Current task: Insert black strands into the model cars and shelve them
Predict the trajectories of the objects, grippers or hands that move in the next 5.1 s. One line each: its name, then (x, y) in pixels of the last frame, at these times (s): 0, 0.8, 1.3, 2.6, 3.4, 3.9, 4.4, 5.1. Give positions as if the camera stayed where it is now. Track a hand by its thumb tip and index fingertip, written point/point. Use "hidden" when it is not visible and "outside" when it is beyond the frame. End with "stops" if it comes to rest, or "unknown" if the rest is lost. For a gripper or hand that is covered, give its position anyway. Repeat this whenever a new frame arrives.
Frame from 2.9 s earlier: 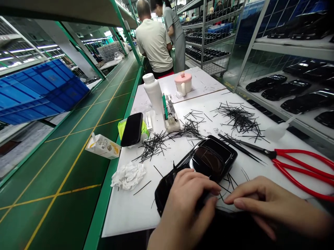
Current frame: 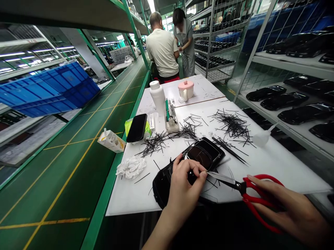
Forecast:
red-handled scissors: (246, 190) (265, 158) (257, 156) stops
translucent glue bottle: (262, 138) (262, 138) (258, 133) (220, 185) (221, 185) (223, 185) (247, 160) (271, 137)
short black strand: (207, 174) hidden hidden (193, 175) (195, 175) (196, 175) hidden hidden
left hand: (203, 172)/(196, 179) (201, 172)/(195, 179) (192, 169)/(186, 176) (192, 172)/(188, 179) (193, 172)/(188, 179) (193, 172)/(188, 179) (192, 171)/(186, 177) (199, 172)/(198, 180)
right hand: (255, 202)/(246, 182) (269, 170)/(268, 156) (255, 134)/(255, 129) (207, 177)/(207, 186) stops

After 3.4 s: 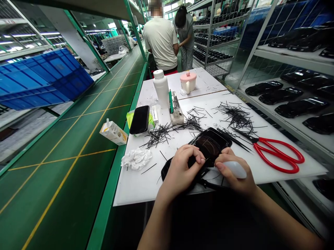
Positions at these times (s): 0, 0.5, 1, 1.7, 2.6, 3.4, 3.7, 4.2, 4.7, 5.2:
translucent glue bottle: (233, 169) (236, 169) (257, 145) (276, 125) (274, 128) stops
black tweezers: (235, 140) (235, 140) (235, 140) (235, 140) (268, 154) (261, 152) (263, 153) (245, 172) (241, 176) (241, 177)
short black strand: (206, 161) (207, 161) hidden hidden (217, 160) (218, 160) (218, 160) hidden hidden hidden
left hand: (203, 159)/(200, 165) (203, 159)/(199, 165) (202, 158)/(197, 164) (209, 159)/(209, 165) (212, 161)/(205, 168) (213, 162)/(206, 169) (214, 162)/(207, 169) (177, 145)/(172, 144) (173, 145)/(172, 142) (172, 145)/(172, 142)

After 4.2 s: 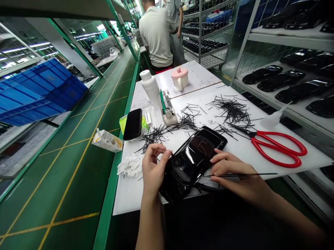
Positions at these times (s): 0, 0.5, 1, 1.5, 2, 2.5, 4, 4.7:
black tweezers: (240, 175) (236, 179) (236, 180) (235, 181) (237, 179) (234, 180) (232, 180) (222, 174)
left hand: (168, 150)/(164, 149) (164, 150)/(164, 147) (163, 151)/(163, 148) (163, 151)/(163, 148) (164, 151)/(164, 149) (165, 151)/(165, 149) (170, 152)/(172, 151) (170, 151)/(172, 150)
right hand: (213, 179)/(217, 184) (210, 176)/(211, 181) (209, 175)/(207, 178) (207, 175)/(208, 177) (210, 174)/(211, 177) (209, 173)/(211, 180) (208, 173)/(212, 181) (204, 170)/(213, 178)

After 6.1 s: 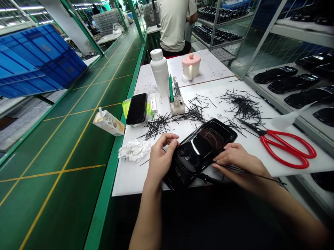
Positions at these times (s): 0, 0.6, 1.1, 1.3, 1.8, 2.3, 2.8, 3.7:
glossy black model car: (199, 152) (199, 153) (199, 152) (199, 153) (195, 156) (193, 159) (193, 158) (195, 151)
black tweezers: (248, 172) (255, 183) (256, 191) (275, 191) (237, 131) (237, 142) stops
thin dark pick: hidden hidden hidden hidden hidden (168, 97) (187, 74) (231, 155)
left hand: (176, 140)/(179, 139) (176, 139)/(178, 139) (176, 139)/(178, 139) (176, 139)/(178, 139) (168, 148)/(170, 147) (168, 153)/(172, 152) (170, 155)/(174, 154) (172, 152)/(175, 148)
right hand: (215, 166)/(219, 171) (220, 167)/(220, 174) (224, 170)/(220, 173) (231, 170)/(232, 173) (242, 137)/(249, 138) (166, 95)/(170, 96) (193, 54)/(202, 65) (235, 149)/(236, 155)

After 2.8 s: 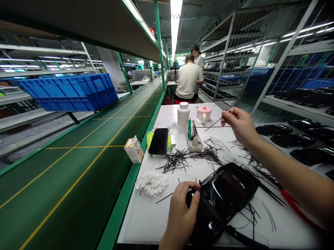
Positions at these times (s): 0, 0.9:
glossy black model car: (222, 199) (223, 192)
thin dark pick: (215, 123) (264, 204)
right hand: (221, 113)/(226, 119) (267, 197)/(269, 204)

